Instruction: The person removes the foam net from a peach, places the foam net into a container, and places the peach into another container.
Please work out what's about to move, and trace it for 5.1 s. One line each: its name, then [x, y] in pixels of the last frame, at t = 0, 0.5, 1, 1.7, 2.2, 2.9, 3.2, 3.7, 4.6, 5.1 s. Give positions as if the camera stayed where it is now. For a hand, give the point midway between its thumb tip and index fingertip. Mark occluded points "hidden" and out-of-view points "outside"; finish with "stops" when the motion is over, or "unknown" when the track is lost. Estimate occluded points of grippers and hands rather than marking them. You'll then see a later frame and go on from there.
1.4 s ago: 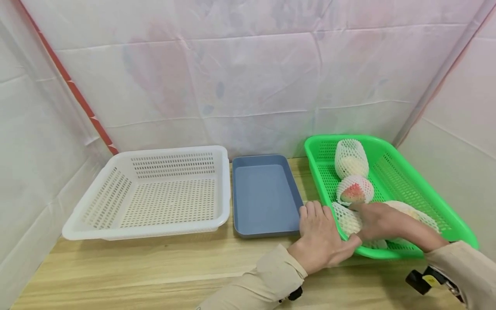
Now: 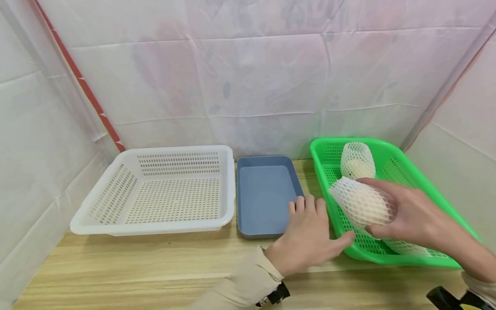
pink and cream peach: [367, 207] [336, 213] [301, 232] [274, 258] [272, 261] [272, 261] [269, 263] [287, 239] [284, 223] [276, 223]
white foam net: [362, 205] [330, 211] [296, 231] [271, 257] [270, 262] [270, 262] [267, 263] [284, 239] [283, 224] [279, 224]
left hand: [347, 223] [308, 212] [272, 234] [257, 258] [237, 252] [240, 257] [248, 263] [252, 236] [270, 228] [274, 229]
right hand: [374, 207] [341, 214] [309, 235] [284, 262] [300, 260] [290, 265] [279, 269] [297, 243] [298, 225] [296, 222]

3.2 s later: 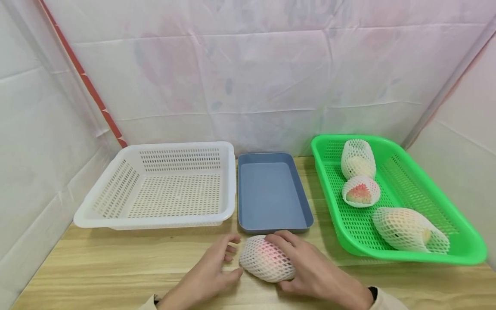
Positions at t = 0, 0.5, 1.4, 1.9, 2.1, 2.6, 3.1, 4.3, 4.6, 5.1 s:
pink and cream peach: [270, 258] [287, 234] [284, 219] [277, 218] [273, 219] [261, 215] [254, 211] [225, 192] stops
white foam net: [267, 258] [284, 234] [284, 220] [280, 220] [279, 220] [270, 216] [267, 214] [275, 202] [269, 210] [266, 212]
left hand: [249, 258] [252, 231] [270, 224] [275, 225] [278, 223] [269, 220] [257, 213] [233, 192] stops
right hand: [279, 264] [297, 238] [298, 221] [297, 218] [295, 219] [296, 216] [303, 215] [306, 205] [298, 208] [293, 211]

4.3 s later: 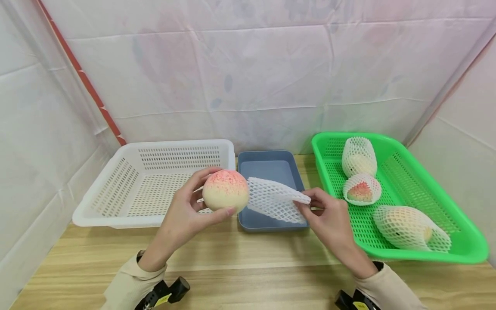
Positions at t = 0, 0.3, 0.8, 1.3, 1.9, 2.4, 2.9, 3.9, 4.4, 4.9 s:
pink and cream peach: [226, 191] [228, 191] [227, 192] [226, 193] [217, 190] [205, 185] [192, 179] [183, 192] [183, 199] [185, 203]
white foam net: [276, 201] [271, 209] [267, 210] [266, 210] [282, 205] stops
left hand: [233, 191] [235, 191] [235, 192] [233, 192] [224, 189] [213, 185] [199, 178] [191, 195] [191, 203] [191, 205]
right hand: [307, 204] [299, 207] [293, 210] [294, 202] [261, 197] [237, 192] stops

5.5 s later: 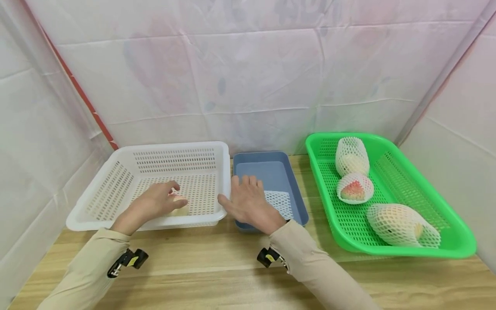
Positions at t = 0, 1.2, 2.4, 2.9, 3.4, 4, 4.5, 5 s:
pink and cream peach: [177, 205] [162, 205] stops
yellow peach: [397, 224] [397, 224] hidden hidden [393, 220] [386, 203] [375, 192] [346, 191]
white foam net: [401, 226] [401, 226] hidden hidden [390, 222] [382, 206] [368, 193] [339, 193]
left hand: [188, 198] [296, 208] [348, 221] [346, 220] [347, 221] [347, 221] [315, 203] [290, 194]
right hand: [234, 194] [341, 194] unknown

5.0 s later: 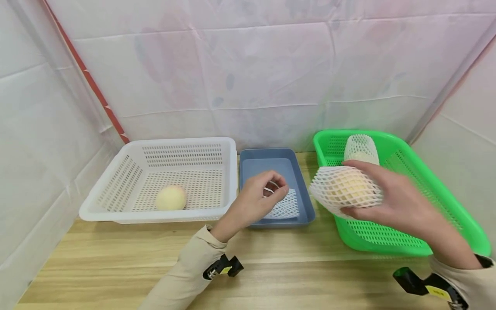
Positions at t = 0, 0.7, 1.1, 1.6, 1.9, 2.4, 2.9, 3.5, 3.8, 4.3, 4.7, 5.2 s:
yellow peach: [353, 189] [313, 208] [304, 209] [288, 242] [280, 251] [280, 252] [271, 257] [272, 255] [287, 226] [286, 208] [273, 203] [258, 199]
white foam net: [346, 190] [309, 209] [301, 212] [284, 245] [279, 252] [281, 253] [273, 259] [273, 256] [285, 229] [285, 211] [277, 207] [265, 205]
left hand: [296, 191] [286, 200] [280, 204] [261, 236] [254, 238] [246, 237] [241, 239] [246, 248] [260, 239] [266, 209] [277, 209] [263, 205]
right hand: [353, 189] [316, 209] [307, 213] [293, 246] [289, 252] [296, 248] [283, 263] [286, 257] [299, 229] [299, 210] [292, 205] [297, 201]

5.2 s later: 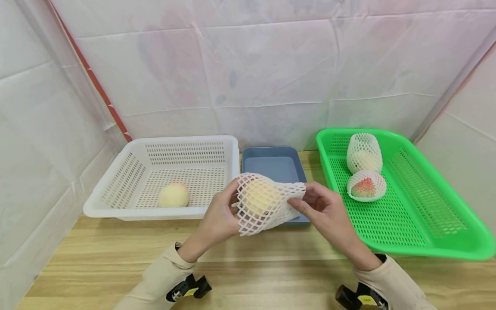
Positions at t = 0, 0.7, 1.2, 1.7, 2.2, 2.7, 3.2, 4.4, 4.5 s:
yellow peach: [260, 197] [220, 182] [215, 181] [215, 182] [211, 180] [202, 180] [202, 181] [206, 187] [206, 187]
white foam net: [267, 203] [272, 180] [268, 185] [269, 184] [267, 184] [280, 187] stops
left hand: [266, 203] [228, 181] [222, 180] [221, 180] [218, 179] [208, 179] [208, 179] [212, 187] [212, 188]
right hand: [299, 199] [303, 180] [296, 183] [290, 187] [278, 183] [241, 190] stops

